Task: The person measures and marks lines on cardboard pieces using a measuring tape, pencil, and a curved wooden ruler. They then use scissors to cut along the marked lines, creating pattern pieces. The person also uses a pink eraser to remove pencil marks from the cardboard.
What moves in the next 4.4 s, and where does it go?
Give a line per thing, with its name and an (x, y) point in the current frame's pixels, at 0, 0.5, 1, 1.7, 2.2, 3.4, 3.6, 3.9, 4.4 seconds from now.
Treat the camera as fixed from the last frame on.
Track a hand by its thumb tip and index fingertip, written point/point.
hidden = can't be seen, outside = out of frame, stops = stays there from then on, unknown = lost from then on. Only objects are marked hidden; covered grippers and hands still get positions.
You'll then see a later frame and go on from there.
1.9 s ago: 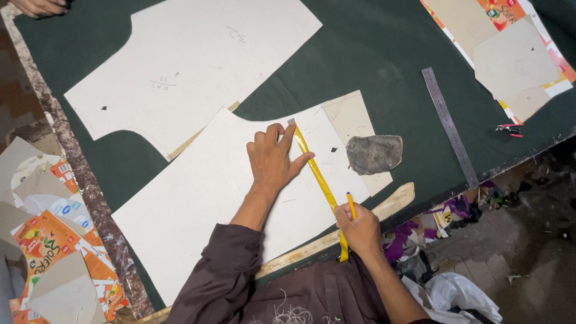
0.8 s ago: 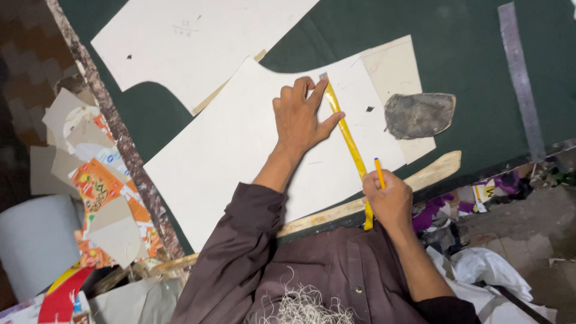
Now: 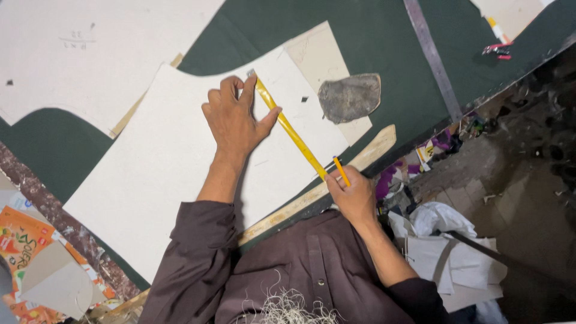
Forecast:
yellow measuring tape: (293, 135) (293, 134) (297, 136) (306, 136) (304, 133) (240, 82) outside (146, 76) (127, 68)
yellow pen with blue end: (342, 172) (342, 171) (344, 169) (353, 160) (353, 160) outside outside outside outside
left hand: (279, 113)/(252, 78) (279, 112)/(251, 77) (279, 113)/(252, 78) (280, 111)/(252, 78) (279, 111)/(251, 77) (50, 44)/(48, 38) (51, 54)/(55, 57) (1, 38)/outside (35, 44)/outside
right hand: (327, 179)/(333, 181) (328, 177)/(332, 175) (329, 178)/(335, 176) (339, 168)/(338, 172) (336, 166)/(335, 169) (161, 12)/(174, 28) outside (37, 5)/(48, 17) (25, 13)/(39, 25)

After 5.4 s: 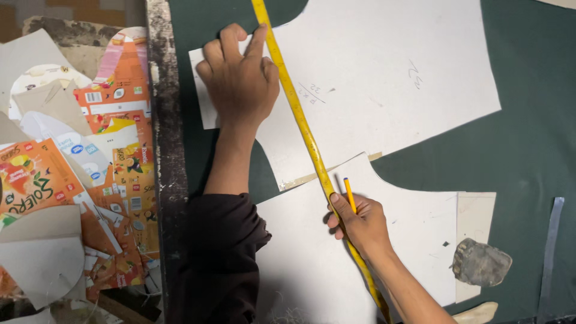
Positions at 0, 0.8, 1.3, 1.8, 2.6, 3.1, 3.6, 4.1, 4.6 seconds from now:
yellow measuring tape: (306, 135) (307, 131) (298, 130) (262, 214) outside stops
yellow pen with blue end: (350, 195) (352, 190) (347, 192) outside (489, 315) (477, 300) (484, 299) (492, 292) (492, 288)
left hand: (264, 56)/(259, 24) (295, 75)/(262, 30) (292, 74)/(263, 28) unknown
right hand: (331, 194)/(328, 210) (330, 192)/(332, 210) (327, 192)/(328, 210) outside outside/(486, 307) (477, 321)/(478, 296) (471, 313)/(480, 289) (468, 307)/(479, 284) (468, 302)/(478, 278)

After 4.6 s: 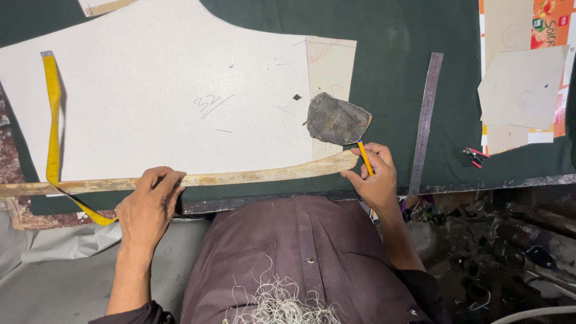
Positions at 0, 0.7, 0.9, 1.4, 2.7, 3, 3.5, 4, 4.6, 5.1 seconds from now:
yellow measuring tape: (53, 162) (53, 162) (115, 150) (142, 156) stops
yellow pen with blue end: (365, 158) (363, 159) (362, 157) (362, 156) (367, 150) (356, 152) (338, 153) (346, 151) (363, 147) (363, 149)
curved wooden ruler: (187, 180) (204, 180) (189, 180) (187, 180) stops
left hand: (183, 188)/(180, 176) (202, 196)/(198, 177) (265, 199)/(265, 184) (289, 180)/(302, 170) (288, 180)/(307, 168) stops
right hand: (343, 175)/(353, 150) (343, 176)/(353, 151) (343, 175)/(353, 150) (343, 174)/(353, 151) (357, 151)/(349, 153) (345, 150)/(339, 151) (327, 154)/(326, 153) (337, 150)/(336, 150) (350, 146)/(350, 146) (349, 147)/(348, 148)

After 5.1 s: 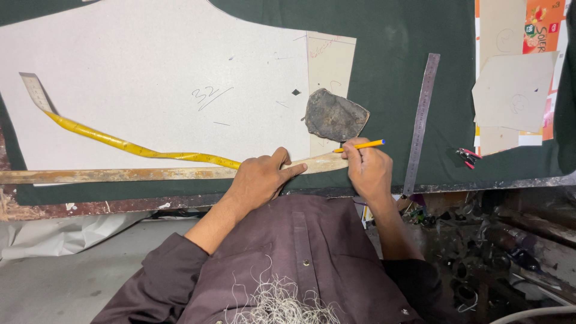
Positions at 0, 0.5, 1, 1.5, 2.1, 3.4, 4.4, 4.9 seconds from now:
yellow measuring tape: (133, 148) (133, 148) (133, 148) (133, 148) (133, 148) (209, 151) (351, 194) (408, 155)
yellow pen with blue end: (360, 146) (366, 144) (338, 161) (326, 189) (359, 187) (337, 179) (385, 156) (352, 109)
curved wooden ruler: (178, 174) (178, 173) (177, 174) (186, 191) (198, 170) (439, 83) stops
left hand: (285, 175)/(305, 165) (286, 175)/(304, 166) (286, 176)/(304, 165) (291, 201)/(284, 183) (264, 200)/(246, 190) (279, 211)/(286, 203) (316, 198)/(305, 187) (310, 179)/(310, 151)
right hand: (346, 144)/(345, 145) (354, 142)/(353, 142) (326, 159)/(325, 153) (322, 197)/(320, 183) (339, 200)/(355, 183) (325, 191)/(318, 164) (348, 170)/(367, 143) (326, 145)/(336, 100)

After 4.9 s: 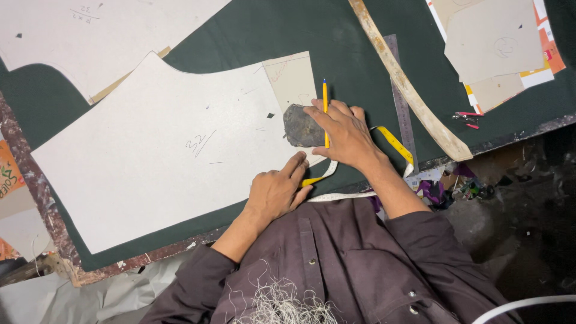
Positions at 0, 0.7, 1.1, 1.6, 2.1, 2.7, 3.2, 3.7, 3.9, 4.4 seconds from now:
yellow measuring tape: (392, 141) (392, 141) (392, 141) (356, 198) (350, 161) (318, 101) (316, 91) (318, 102) (322, 116) (319, 116)
yellow pen with blue end: (326, 112) (232, 118) (322, 159) (363, 213) (382, 154) (341, 105) (338, 101) (346, 124) (358, 156) (353, 162)
flat dark gray stone: (308, 125) (219, 133) stops
left hand: (309, 187)/(302, 162) (306, 190)/(295, 179) (299, 184)/(301, 165) (295, 155)/(305, 149) (299, 141)/(307, 131) (292, 149)/(308, 81) (290, 152)/(304, 71) (292, 151)/(305, 70) (290, 152)/(307, 71) (284, 132)/(307, 66)
right hand: (314, 152)/(308, 110) (230, 155)/(215, 111) (308, 175)/(308, 159) (345, 230)/(344, 213) (358, 166)/(357, 156) (322, 103)/(323, 96) (318, 100)/(319, 92) (325, 125)/(328, 116) (335, 159)/(336, 148) (328, 166)/(332, 162)

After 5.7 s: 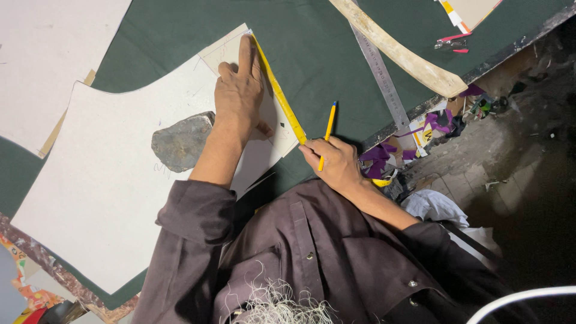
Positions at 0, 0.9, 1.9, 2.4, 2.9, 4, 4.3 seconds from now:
yellow measuring tape: (281, 97) (279, 91) (122, 105) (118, 92) stops
yellow pen with blue end: (328, 136) (332, 133) (341, 68) (314, 60) stops
tapered beige cardboard pattern piece: (268, 103) (268, 103) (268, 103) (268, 103) (260, 84) (120, 70) (145, 101)
red-handled scissors: hidden hidden hidden outside outside outside (300, 24)
left hand: (250, 130)/(250, 43) (264, 142)/(248, 47) (86, 204)/(81, 215) (182, 154)/(158, 139) (257, 121)/(209, 53) (111, 118)/(109, 112) (124, 135)/(114, 124)
right hand: (303, 149)/(309, 144) (307, 146)/(312, 141) (335, 92)/(328, 75) outside outside unknown

